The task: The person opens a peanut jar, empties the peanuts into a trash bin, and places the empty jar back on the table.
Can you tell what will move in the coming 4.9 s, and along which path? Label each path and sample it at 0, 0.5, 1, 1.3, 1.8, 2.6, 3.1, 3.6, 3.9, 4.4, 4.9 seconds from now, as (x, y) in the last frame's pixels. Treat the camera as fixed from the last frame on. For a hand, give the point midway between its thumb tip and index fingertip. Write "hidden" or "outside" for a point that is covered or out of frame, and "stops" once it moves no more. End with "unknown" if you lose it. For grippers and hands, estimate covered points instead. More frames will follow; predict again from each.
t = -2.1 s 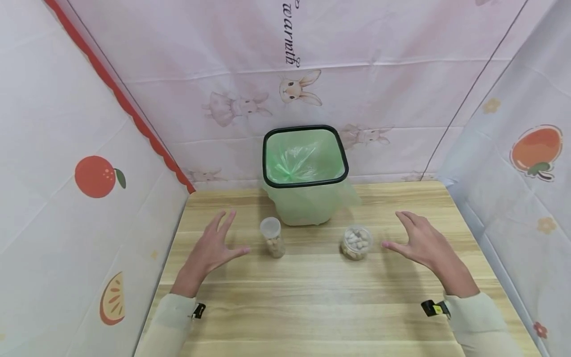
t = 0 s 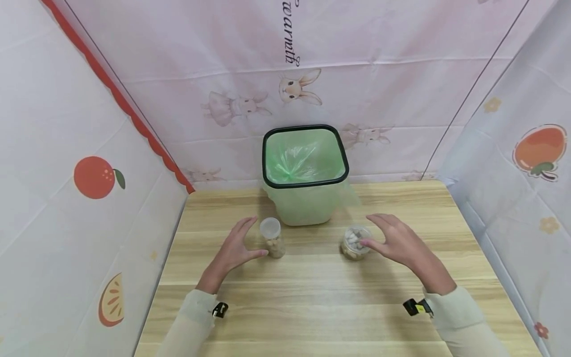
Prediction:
tall clear peanut jar: (274, 242) (274, 242) (274, 242) (274, 242) (274, 242) (275, 242) (276, 243) (277, 243) (279, 243) (283, 240) (285, 238)
translucent round jar lid: (270, 227) (270, 227) (270, 227) (270, 227) (270, 227) (271, 227) (276, 225) (280, 223) (281, 222) (288, 223) (295, 228)
left hand: (258, 234) (263, 234) (267, 233) (269, 233) (271, 234) (273, 233) (276, 233) (279, 232) (280, 231) (285, 232) (288, 234)
right hand: (360, 229) (354, 230) (348, 230) (347, 229) (340, 228) (328, 231) unknown

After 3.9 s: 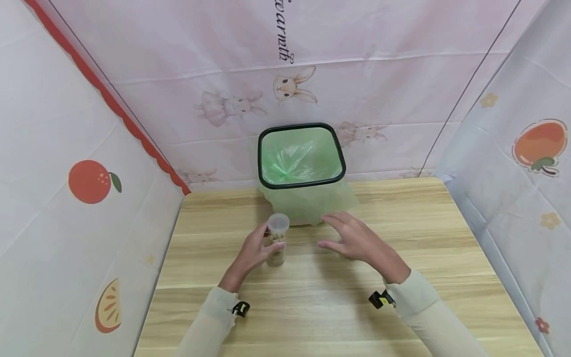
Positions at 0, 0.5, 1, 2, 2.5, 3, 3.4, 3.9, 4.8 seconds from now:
tall clear peanut jar: (277, 244) (280, 241) (282, 239) (284, 240) (286, 240) (287, 240) (288, 239) (290, 240) (291, 245)
translucent round jar lid: (278, 223) (285, 224) (292, 228) (299, 232) (300, 232) (302, 234) (303, 234) (306, 236) (307, 242)
left hand: (277, 232) (282, 233) (285, 236) (289, 238) (290, 238) (290, 238) (291, 238) (293, 239) (297, 244)
right hand: (317, 231) (311, 231) (305, 233) (298, 233) (295, 233) (294, 234) (294, 233) (296, 236) (297, 242)

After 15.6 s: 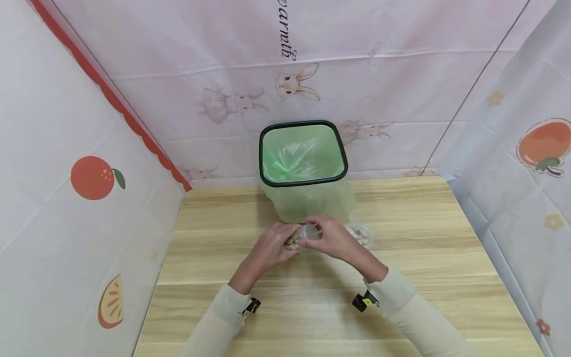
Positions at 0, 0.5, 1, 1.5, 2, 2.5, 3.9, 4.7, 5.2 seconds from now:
tall clear peanut jar: (293, 240) (292, 240) (291, 241) (291, 240) (291, 239) (290, 239) (284, 235) (277, 229) (272, 224)
translucent round jar lid: (310, 234) (310, 235) (309, 237) (309, 234) (309, 232) (310, 233) (311, 232) (312, 241) (313, 248)
left hand: (296, 239) (295, 240) (295, 240) (296, 239) (295, 239) (294, 240) (285, 235) (279, 229) (274, 223)
right hand: (298, 232) (299, 235) (298, 238) (296, 232) (297, 230) (298, 232) (300, 232) (300, 241) (302, 247)

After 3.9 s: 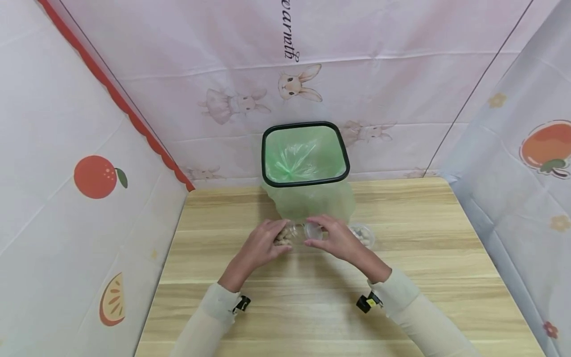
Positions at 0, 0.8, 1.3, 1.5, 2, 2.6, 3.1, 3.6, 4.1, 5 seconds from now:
tall clear peanut jar: (285, 235) (279, 228) (275, 223) (272, 221) (266, 215) (260, 207) (254, 197) (250, 188) (249, 178) (247, 171)
translucent round jar lid: (313, 232) (314, 241) (315, 248) (315, 251) (317, 256) (321, 256) (322, 255) stops
left hand: (287, 235) (281, 228) (276, 223) (273, 221) (267, 216) (262, 209) (255, 200) (251, 190) (251, 177) (252, 170)
right hand: (302, 231) (302, 241) (304, 247) (304, 250) (307, 255) (311, 256) (312, 258) (313, 258) stops

